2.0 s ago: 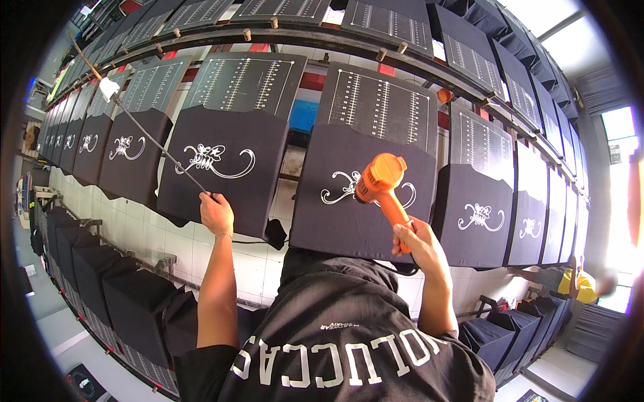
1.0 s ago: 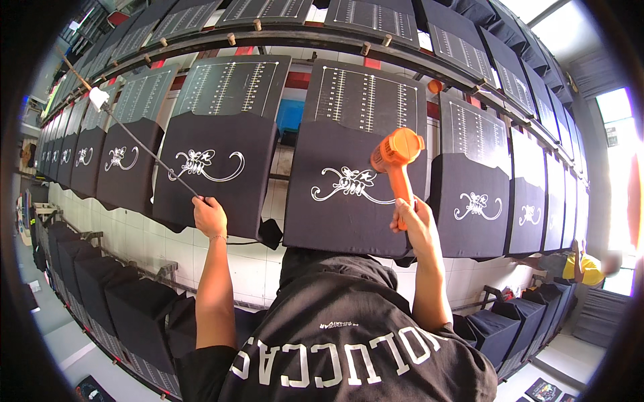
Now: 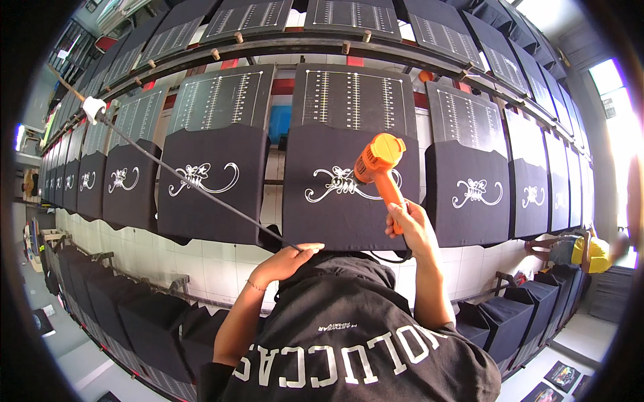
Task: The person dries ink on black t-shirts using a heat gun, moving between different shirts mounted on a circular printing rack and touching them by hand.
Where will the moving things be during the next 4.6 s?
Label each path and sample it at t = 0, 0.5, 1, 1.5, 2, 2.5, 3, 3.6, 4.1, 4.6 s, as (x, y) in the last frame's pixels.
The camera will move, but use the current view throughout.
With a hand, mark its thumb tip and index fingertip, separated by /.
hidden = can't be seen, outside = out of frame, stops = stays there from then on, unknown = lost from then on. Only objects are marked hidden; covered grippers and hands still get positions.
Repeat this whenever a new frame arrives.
orange heat gun: (381, 169) (380, 183) (393, 190) (418, 190) (427, 184) (423, 168) (417, 164) (419, 168) (468, 202) (518, 221)
dark power cord with white plug: (196, 187) (199, 171) (201, 175) (201, 175) (201, 175) (201, 175) (201, 175) (201, 175) (259, 190) (439, 202)
left hand: (314, 250)/(321, 247) (312, 232)/(325, 231) (302, 206)/(303, 189) (333, 195)/(326, 170) (337, 187)/(331, 163) (327, 190)/(325, 165) (326, 198)/(323, 172) (284, 219)/(285, 199) (363, 249)/(367, 249) (449, 244)/(444, 247)
right hand: (391, 203)/(388, 211) (386, 222)/(385, 228) (391, 232)/(390, 235) (413, 226)/(410, 232) (420, 217)/(416, 225) (419, 200)/(413, 211) (410, 199)/(405, 207) (407, 206)/(402, 209) (452, 239)/(447, 228) (508, 253)/(504, 245)

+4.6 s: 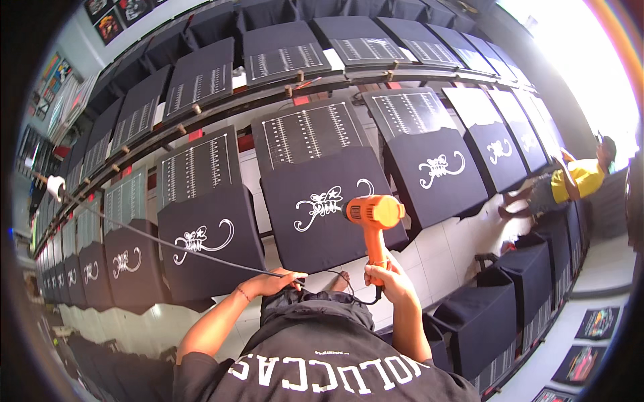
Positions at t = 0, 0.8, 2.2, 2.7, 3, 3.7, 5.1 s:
orange heat gun: (373, 220) (305, 206) (321, 194) (304, 186) (300, 188) (332, 198) (332, 177)
dark power cord with white plug: (181, 248) (171, 238) (170, 245) (175, 210) (173, 218) (178, 213) (179, 208)
left hand: (297, 273)/(307, 276) (274, 267)/(290, 277) (268, 267)/(271, 267) (271, 239)/(259, 221) (268, 235)/(255, 219) (264, 234)/(255, 221) (263, 234)/(256, 226)
right hand: (367, 266)/(367, 255) (323, 235)/(326, 238) (339, 223)/(342, 226) (324, 211)/(330, 217) (322, 215)/(328, 219) (355, 223)/(355, 226) (352, 203)/(354, 210)

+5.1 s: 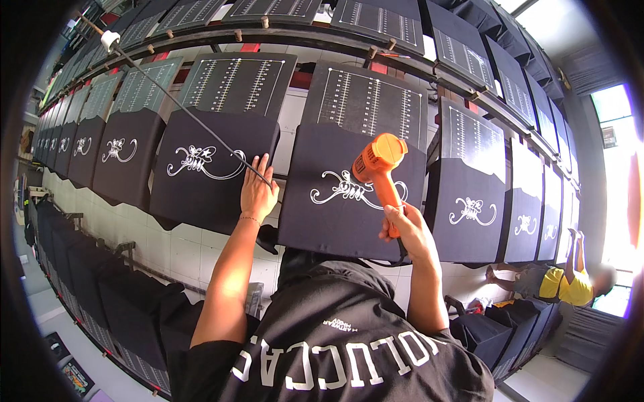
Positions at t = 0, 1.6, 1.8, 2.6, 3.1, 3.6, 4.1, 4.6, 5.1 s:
orange heat gun: (380, 167) (397, 169) (401, 169) (397, 183) (394, 193) (404, 202) (422, 204) (436, 199) (438, 188)
right hand: (387, 206)/(384, 213) (397, 208)/(395, 216) (403, 205)/(399, 215) (397, 223)/(395, 230) (397, 236)/(394, 239) (408, 242)/(405, 245) (422, 244)/(418, 249) (434, 234)/(429, 241) (434, 222)/(428, 230)

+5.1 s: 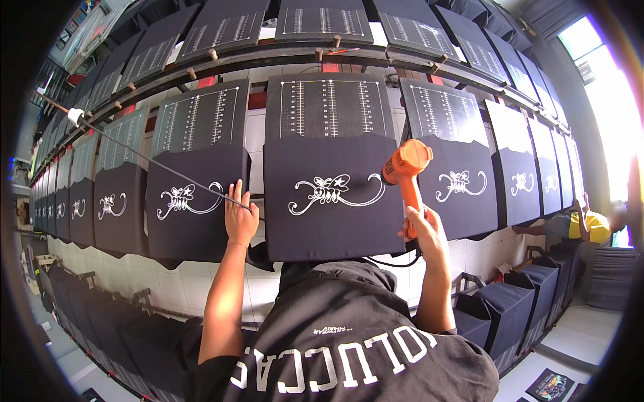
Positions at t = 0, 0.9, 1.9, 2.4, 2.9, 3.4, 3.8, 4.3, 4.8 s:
orange heat gun: (408, 171) (390, 166) (486, 179) (479, 185) (472, 181) (471, 186) (477, 186) (483, 176) (481, 168)
dark power cord with white plug: (165, 168) (165, 169) (202, 274) (178, 268) (292, 245) (381, 231) (395, 224) (344, 174) (294, 182)
left hand: (251, 203)/(247, 193) (249, 206)/(248, 197) (288, 283)/(292, 273) (271, 300)/(278, 297) (387, 266)/(394, 267) (465, 254)/(473, 253) (512, 244)/(517, 250) (452, 231)/(455, 230) (397, 225)/(399, 222)
right hand: (411, 206)/(408, 216) (390, 207)/(389, 214) (492, 210)/(485, 212) (491, 213)/(485, 216) (485, 209)/(478, 212) (488, 213)/(481, 216) (493, 214)/(487, 216) (497, 200)/(491, 205) (494, 194)/(488, 198)

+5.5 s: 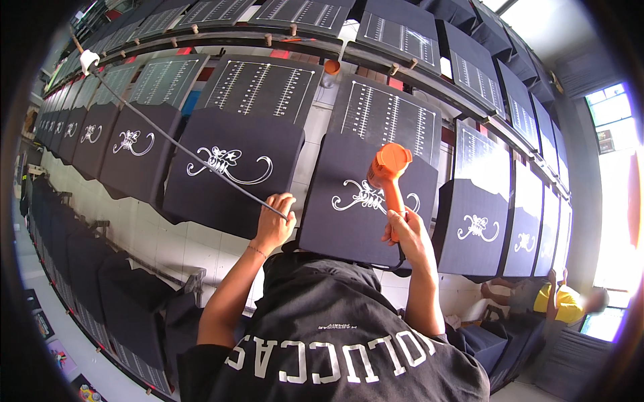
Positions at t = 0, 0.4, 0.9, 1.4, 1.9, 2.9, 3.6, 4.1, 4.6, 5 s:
orange heat gun: (388, 173) (388, 172) (390, 186) (402, 188) (401, 197) (409, 184) (416, 189) (406, 204) (419, 209) (428, 215)
dark power cord with white plug: (186, 150) (213, 111) (205, 120) (203, 128) (209, 118) hidden (209, 123) stops
left hand: (291, 213)/(293, 199) (291, 199)/(292, 176) (288, 196)/(289, 170) stops
right hand: (391, 210)/(388, 219) (394, 207)/(392, 217) (402, 220)/(398, 227) (405, 227)/(401, 231) (412, 235)/(406, 235) (417, 217)/(412, 226) (416, 227)/(413, 232) (417, 240)/(411, 243) (424, 246)/(419, 250) (431, 250)/(426, 255)

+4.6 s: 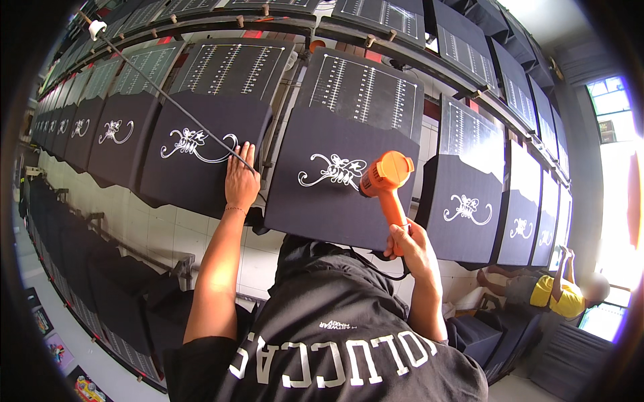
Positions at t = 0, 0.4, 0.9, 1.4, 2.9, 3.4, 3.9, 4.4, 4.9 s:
orange heat gun: (387, 182) (399, 189) (418, 190) (430, 181) (452, 179) (487, 215) (484, 212) (482, 216) (494, 212)
dark power cord with white plug: (178, 106) (174, 105) (157, 123) (163, 154) (205, 173) (326, 190) (322, 179) (312, 176) (322, 157)
left hand: (252, 169)/(250, 145) (252, 169)/(250, 144) (232, 195)/(235, 190) (291, 230)/(287, 244) (358, 252)/(349, 252) (437, 267)/(425, 270) (415, 254)/(404, 259) (421, 258)/(411, 261) (425, 247)/(416, 252)
right hand: (393, 225)/(389, 229) (402, 229)/(398, 235) (417, 227)/(414, 235) (426, 215)/(419, 225) (451, 216)/(444, 219) (491, 245)/(483, 248) (489, 241)/(481, 244) (488, 246)/(480, 249) (496, 241)/(489, 242)

